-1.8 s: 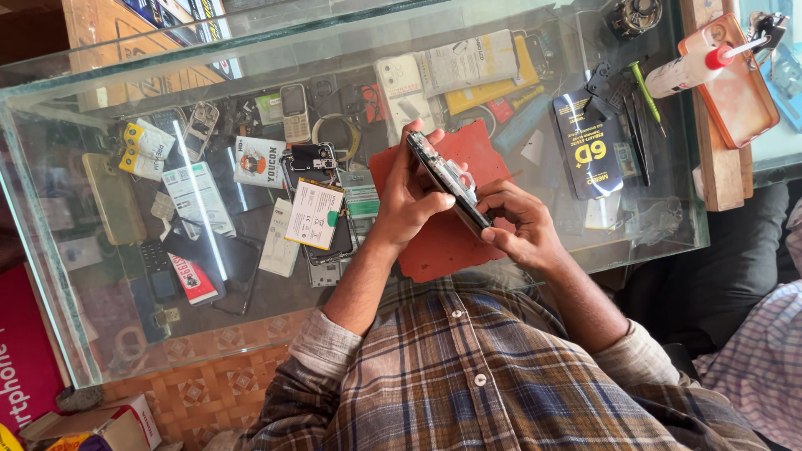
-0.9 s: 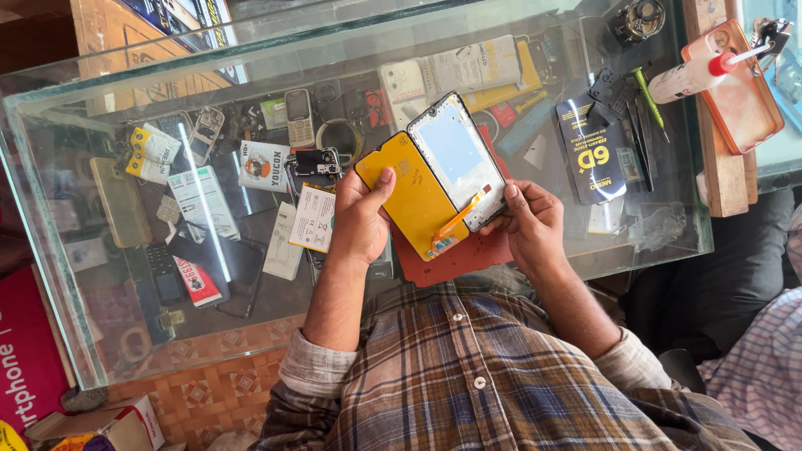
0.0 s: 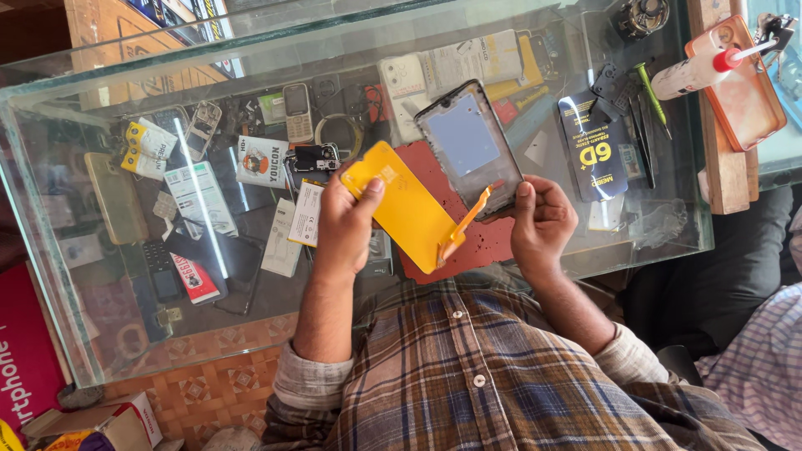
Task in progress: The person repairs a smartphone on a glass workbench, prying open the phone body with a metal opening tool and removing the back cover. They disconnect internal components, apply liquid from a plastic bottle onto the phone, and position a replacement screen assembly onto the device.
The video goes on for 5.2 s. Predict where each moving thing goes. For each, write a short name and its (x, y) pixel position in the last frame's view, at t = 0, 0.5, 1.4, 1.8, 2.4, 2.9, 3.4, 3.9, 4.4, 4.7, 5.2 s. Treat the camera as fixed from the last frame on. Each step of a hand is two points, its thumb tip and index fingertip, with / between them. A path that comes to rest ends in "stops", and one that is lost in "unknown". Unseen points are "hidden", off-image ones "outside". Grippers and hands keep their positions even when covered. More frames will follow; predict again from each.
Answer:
yellow-backed phone screen with orange flex cable: (401, 205) (425, 215) (239, 227) (251, 222) (249, 230) stops
phone frame with silver inner plate: (470, 149) (467, 148) (503, 135) (456, 172) (433, 199) (435, 200) (435, 199) (434, 198) (419, 171) stops
white plastic bottle with red cap: (690, 75) (690, 75) (690, 75) (690, 75) (692, 72) (519, 168) (494, 172) (505, 209) (504, 264) (496, 265) (504, 254)
left hand: (378, 180)/(375, 161) (399, 184)/(406, 175) (235, 210)/(205, 178) (290, 206)/(267, 187) (431, 173)/(425, 160) (432, 174)/(428, 156) (433, 173)/(429, 157) (431, 172)/(429, 156) (413, 159)/(403, 129) stops
right hand: (522, 186)/(518, 181) (518, 193)/(523, 185) (528, 188)/(526, 185) (501, 214)/(497, 210) (676, 87)/(756, 60) (507, 174)/(533, 141) (483, 184)/(495, 150) (498, 223)/(507, 191) (495, 276)/(503, 243) (490, 275)/(495, 242) (494, 268)/(502, 236)

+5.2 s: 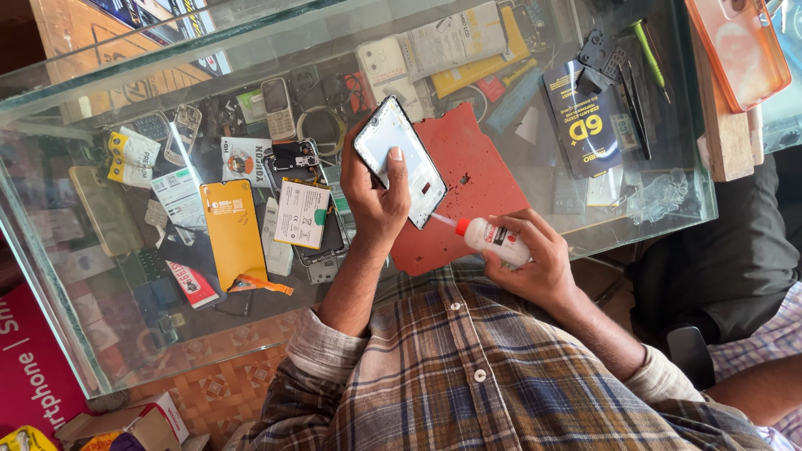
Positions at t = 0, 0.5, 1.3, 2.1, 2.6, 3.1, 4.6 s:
phone frame with silver inner plate: (401, 162) (400, 162) (395, 161) (414, 197) stops
white plastic bottle with red cap: (495, 241) (505, 226) (519, 212) (689, 89) stops
black metal tweezers: (637, 113) (637, 113) (637, 113) (637, 113) (609, 138) (443, 140) (438, 149)
left hand: (394, 150)/(382, 121) (394, 150)/(382, 121) (388, 144)/(378, 125) (406, 166)/(401, 131) stops
right hand: (487, 254)/(494, 221) (495, 237)/(506, 207) (509, 219)/(523, 189) (672, 112)/(709, 108) (595, 133)/(599, 117) (461, 158)/(442, 136) (462, 168)/(445, 149)

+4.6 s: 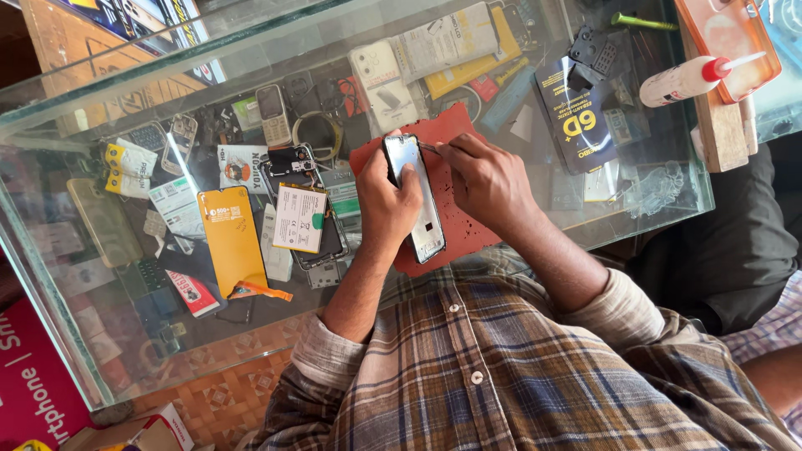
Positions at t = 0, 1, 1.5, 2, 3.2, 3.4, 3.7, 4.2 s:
phone frame with silver inner plate: (415, 198) (392, 182) (393, 190) (394, 188) (391, 189) (392, 189) (399, 188) (399, 188)
black metal tweezers: (434, 149) (475, 193) (463, 240) (460, 239) (439, 214) (454, 221) (457, 219) (461, 223)
left hand: (407, 165)/(400, 134) (384, 162)/(357, 110) (379, 176)/(349, 109) (380, 174)/(355, 110) (374, 175)/(345, 116) (378, 171)/(345, 113) (383, 168)/(353, 116) (383, 170)/(363, 122)
right hand: (458, 168)/(440, 150) (477, 202)/(463, 172) (472, 254)/(456, 230) (469, 256)/(446, 225) (447, 231)/(433, 200) (460, 235)/(444, 206) (468, 238)/(446, 209) (476, 242)/(450, 213)

